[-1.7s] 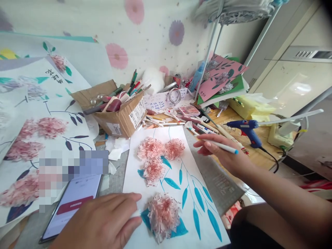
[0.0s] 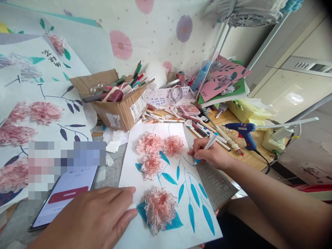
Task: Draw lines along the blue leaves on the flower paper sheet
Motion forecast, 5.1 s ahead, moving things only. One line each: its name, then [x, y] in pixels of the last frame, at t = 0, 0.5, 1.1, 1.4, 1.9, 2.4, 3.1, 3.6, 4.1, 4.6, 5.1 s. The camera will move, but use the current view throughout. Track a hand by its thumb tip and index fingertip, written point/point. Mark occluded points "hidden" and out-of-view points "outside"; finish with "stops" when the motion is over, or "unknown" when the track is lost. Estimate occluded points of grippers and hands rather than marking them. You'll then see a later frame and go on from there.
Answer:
left hand: [137, 215]/[136, 201] [137, 215]/[135, 201] [136, 214]/[136, 202] [138, 216]/[136, 203] [138, 216]/[137, 200] [135, 212]/[137, 201] [133, 212]/[138, 199] [132, 211]/[138, 201] stops
right hand: [195, 155]/[203, 155] [189, 150]/[196, 152] [190, 149]/[196, 152] [192, 151]/[199, 153] [194, 155]/[203, 158] [189, 150]/[196, 152] [192, 151]/[198, 152] [190, 150]/[197, 151] [192, 150]/[199, 152] [191, 150]/[198, 151] [194, 153]/[202, 153]

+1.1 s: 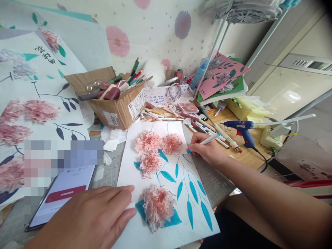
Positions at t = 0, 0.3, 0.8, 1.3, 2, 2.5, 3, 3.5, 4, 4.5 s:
white marker with blue ends: [204, 142] [205, 143] [206, 145] [203, 143] [203, 143] [203, 143] [204, 143] [205, 143] [207, 145] [209, 147]
right hand: [188, 147]/[195, 149] [191, 149]/[198, 150] [193, 153]/[202, 155] [188, 148]/[195, 150] [191, 149]/[197, 150] [189, 148]/[196, 149] [190, 148]/[198, 149] [190, 148]/[197, 149] [193, 150]/[201, 151] [193, 153]/[203, 154]

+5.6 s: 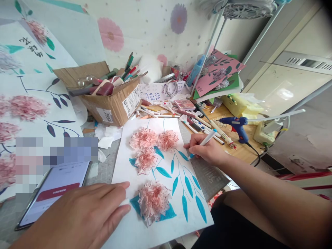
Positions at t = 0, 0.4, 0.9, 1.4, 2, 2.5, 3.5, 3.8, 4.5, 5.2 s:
right hand: [189, 150]/[197, 151] [191, 150]/[199, 151] [188, 147]/[195, 148] [190, 151]/[198, 152] [191, 150]/[200, 151] [191, 151]/[199, 152] [192, 151]/[199, 152] [191, 151]/[198, 152] [187, 148]/[195, 150] [183, 143]/[191, 146]

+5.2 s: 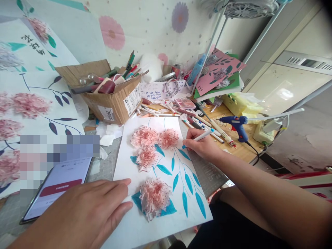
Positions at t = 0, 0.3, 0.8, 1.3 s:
white marker with blue ends: [199, 138] [200, 139] [200, 137] [222, 133]
left hand: [128, 203]/[132, 193] [130, 205]/[130, 194] [129, 203]/[131, 192] [128, 194]/[122, 199]
right hand: [183, 142]/[191, 144] [186, 146]/[193, 147] [184, 141]/[191, 143] [203, 128]/[208, 131]

